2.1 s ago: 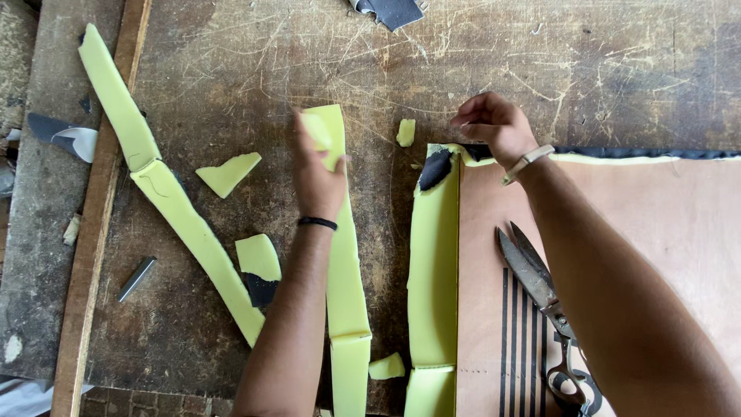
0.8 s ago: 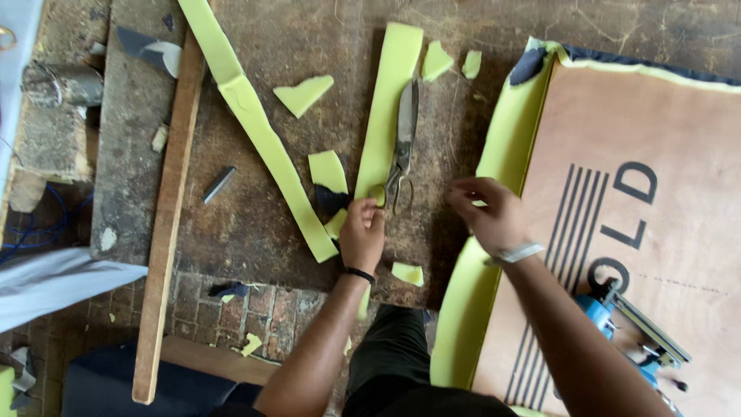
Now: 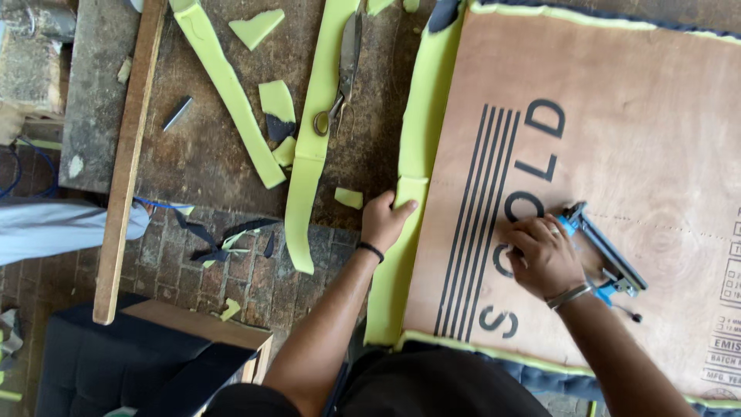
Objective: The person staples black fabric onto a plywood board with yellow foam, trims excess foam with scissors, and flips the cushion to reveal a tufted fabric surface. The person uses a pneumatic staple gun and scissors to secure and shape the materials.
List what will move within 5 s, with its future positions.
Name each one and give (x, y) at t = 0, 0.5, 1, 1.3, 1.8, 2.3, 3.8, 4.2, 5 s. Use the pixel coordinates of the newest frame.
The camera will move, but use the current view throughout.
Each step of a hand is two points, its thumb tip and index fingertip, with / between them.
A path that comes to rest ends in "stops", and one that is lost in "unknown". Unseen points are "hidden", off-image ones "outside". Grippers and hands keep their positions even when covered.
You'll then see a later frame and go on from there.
plywood board with yellow foam and black fabric: (614, 208) (599, 199) (606, 209) (614, 203) (612, 198) (599, 203) (492, 261) (504, 261) (519, 264)
blue pneumatic staple gun: (593, 257) (593, 257) (593, 257) (593, 257) (582, 252) (510, 202) (457, 337) stops
left hand: (415, 204)/(406, 204) (414, 223)/(424, 204) (434, 186)/(459, 202) (449, 195)/(454, 185) (471, 192)/(455, 176) (478, 202)/(449, 180) (354, 283)/(373, 270) (376, 282)/(385, 280) (381, 297)/(377, 277)
right hand: (501, 250)/(498, 241) (418, 184)/(445, 208) (444, 193)/(446, 208) (469, 212)/(472, 222) (580, 292)/(599, 253) (519, 230)/(531, 228) (350, 285)/(323, 249) (352, 286)/(348, 279) (378, 291)/(391, 312)

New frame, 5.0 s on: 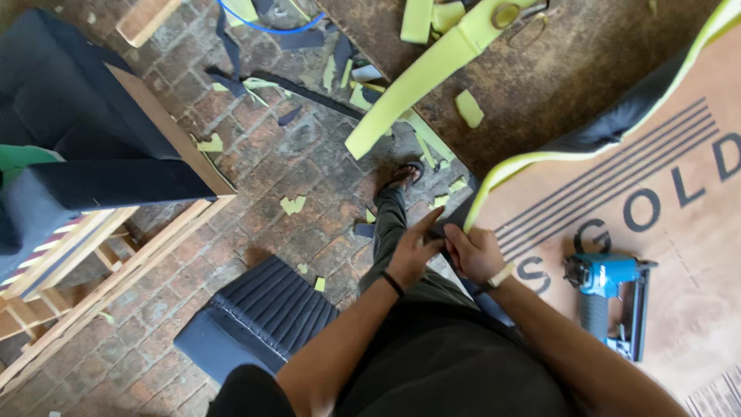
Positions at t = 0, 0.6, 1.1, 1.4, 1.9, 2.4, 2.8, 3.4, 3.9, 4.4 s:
plywood board with yellow foam and black fabric: (654, 249) (654, 234) (662, 251) (657, 255) (661, 246) (654, 245) (656, 215) (680, 171) (689, 175) (689, 185)
blue pneumatic staple gun: (608, 295) (601, 271) (572, 289) (505, 261) (499, 263) (625, 268) (616, 266) (616, 266) (613, 251) (575, 212)
left hand: (436, 238)/(441, 218) (449, 231)/(453, 235) (454, 242)/(459, 236) (457, 243)/(462, 237) (451, 227)/(464, 229) (451, 180)/(465, 199) (445, 184)/(463, 201) (508, 129)/(521, 147) (530, 142)/(529, 99) (524, 145)/(525, 98)
right hand: (446, 229)/(447, 254) (550, 277)/(580, 261) (554, 306)/(566, 292) (495, 275)/(519, 274) (496, 287)/(515, 288) (595, 287)/(638, 267) (550, 180)/(528, 192) (529, 116)/(521, 154) (601, 213)/(623, 205) (582, 214)/(599, 227)

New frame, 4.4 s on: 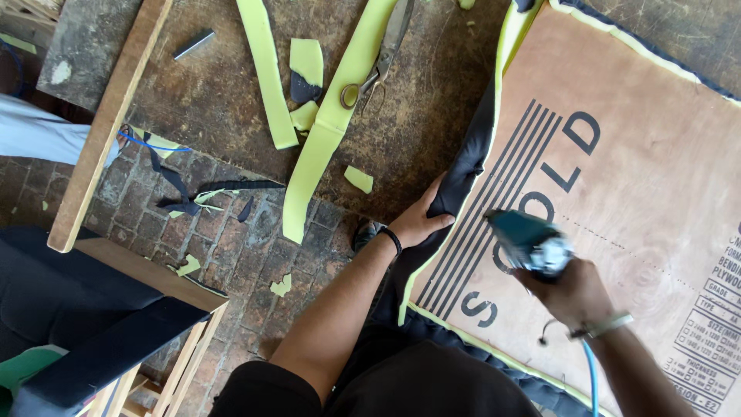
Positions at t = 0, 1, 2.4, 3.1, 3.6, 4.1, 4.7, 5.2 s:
plywood board with yellow foam and black fabric: (608, 237) (590, 229) (603, 246) (618, 256) (621, 260) (625, 250) (613, 235) (667, 229)
blue pneumatic staple gun: (533, 247) (516, 236) (548, 257) (490, 263) (469, 282) (467, 288) (493, 289) (529, 272)
left hand: (455, 223)/(444, 175) (399, 238)/(419, 239) (433, 260)/(426, 217) (443, 277)/(432, 227) (414, 267)/(417, 256) (398, 246)/(414, 247) (387, 230)/(417, 242) (466, 166)/(454, 149)
right hand: (522, 280)/(545, 283) (510, 261)/(530, 237) (531, 277)/(550, 257) (480, 284)/(498, 281) (472, 301)/(492, 300) (462, 310)/(480, 303) (484, 300)/(500, 286) (523, 285)/(536, 280)

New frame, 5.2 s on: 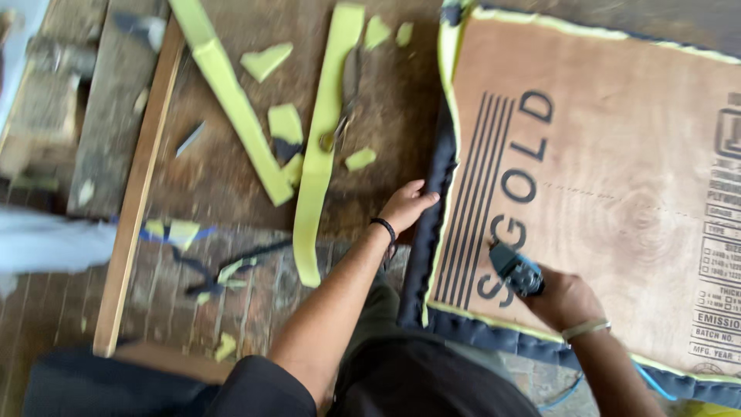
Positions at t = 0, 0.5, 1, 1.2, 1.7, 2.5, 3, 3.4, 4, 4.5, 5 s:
plywood board with yellow foam and black fabric: (625, 203) (616, 194) (566, 216) (551, 229) (533, 207) (533, 226) (531, 221) (528, 221) (528, 208) (525, 204) (530, 196)
blue pneumatic staple gun: (518, 272) (548, 199) (521, 132) (519, 139) stops
long wide yellow foam strip: (323, 133) (323, 133) (323, 133) (330, 139) (268, 76) stops
left hand: (436, 192)/(423, 180) (439, 223)/(430, 219) (381, 229)/(384, 220) (363, 159)/(370, 152) (324, 127)/(309, 110) (386, 157)/(389, 147) (390, 153)/(394, 147) (389, 153)/(389, 147) (389, 141)/(394, 138) (397, 137)/(396, 134) (376, 127)/(402, 131)
right hand: (519, 287)/(530, 279) (532, 233)/(564, 198) (503, 160)/(520, 126) (432, 146)/(433, 124) (383, 139)/(386, 120) (376, 154)/(392, 138) (389, 152)/(393, 138) (380, 147)/(396, 145) (385, 146)/(395, 154) (400, 138)/(401, 145) (395, 129)/(404, 145)

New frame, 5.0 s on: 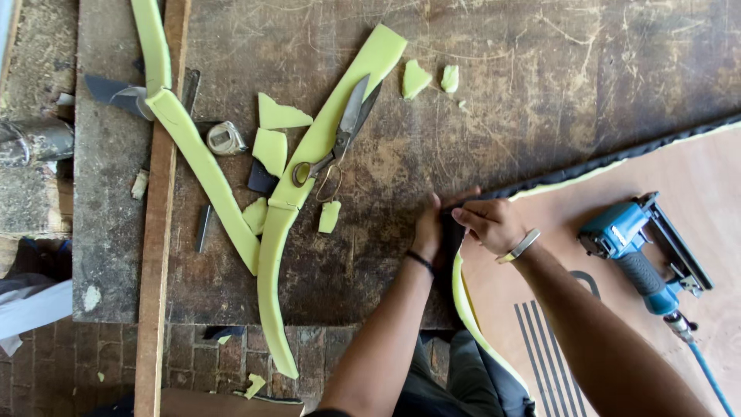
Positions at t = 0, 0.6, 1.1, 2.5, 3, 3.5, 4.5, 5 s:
plywood board with yellow foam and black fabric: (648, 324) (651, 315) (659, 334) (679, 347) (687, 334) (650, 331) (649, 329) (661, 336)
blue pneumatic staple gun: (640, 249) (640, 249) (628, 226) (510, 243) (652, 248) (636, 361) (636, 361) (643, 266)
left hand: (426, 191)/(460, 195) (467, 208)/(468, 213) (479, 211)/(471, 214) (491, 220)/(471, 207) (477, 201)/(465, 197) (444, 167)/(453, 160) (478, 244)/(455, 214) (483, 235)/(452, 205)
right hand: (458, 209)/(469, 226) (496, 203)/(499, 210) (600, 249)/(632, 237) (507, 243)/(527, 241) (627, 235)/(662, 207) (457, 242)/(481, 262) (516, 267)/(530, 262) (616, 244)/(653, 223)

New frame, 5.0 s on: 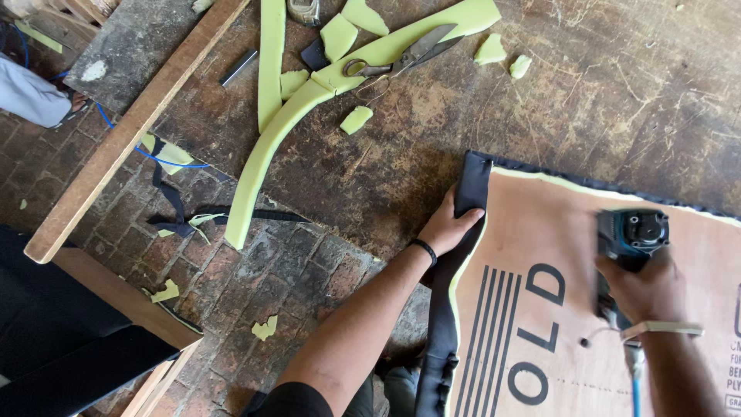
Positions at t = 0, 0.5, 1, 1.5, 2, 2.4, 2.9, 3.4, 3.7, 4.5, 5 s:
plywood board with yellow foam and black fabric: (619, 353) (616, 351) (621, 345) (615, 342) (612, 336) (619, 339) (637, 369) (636, 372) (632, 371) (647, 379) (648, 382)
blue pneumatic staple gun: (631, 249) (523, 205) (522, 213) (606, 233) (606, 233) (606, 233) (562, 224) (520, 231) (523, 235) (605, 273) (605, 262)
left hand: (477, 209)/(455, 179) (486, 216)/(461, 187) (491, 231)/(463, 185) (424, 192)/(463, 196) (450, 226)/(467, 218) (486, 237)/(466, 196) (489, 228)/(467, 187) (493, 243)/(474, 191) (494, 253)/(477, 198) (450, 266)/(474, 262) (486, 285)/(466, 235)
right hand: (595, 263)/(633, 255) (516, 221)/(535, 224) (519, 229)/(544, 228) (485, 235)/(487, 258) (462, 227)/(482, 252) (555, 243)/(572, 230) (546, 232)/(565, 236) (508, 242)/(531, 239) (517, 247)/(544, 252) (471, 274)/(487, 296) (555, 271)/(592, 256)

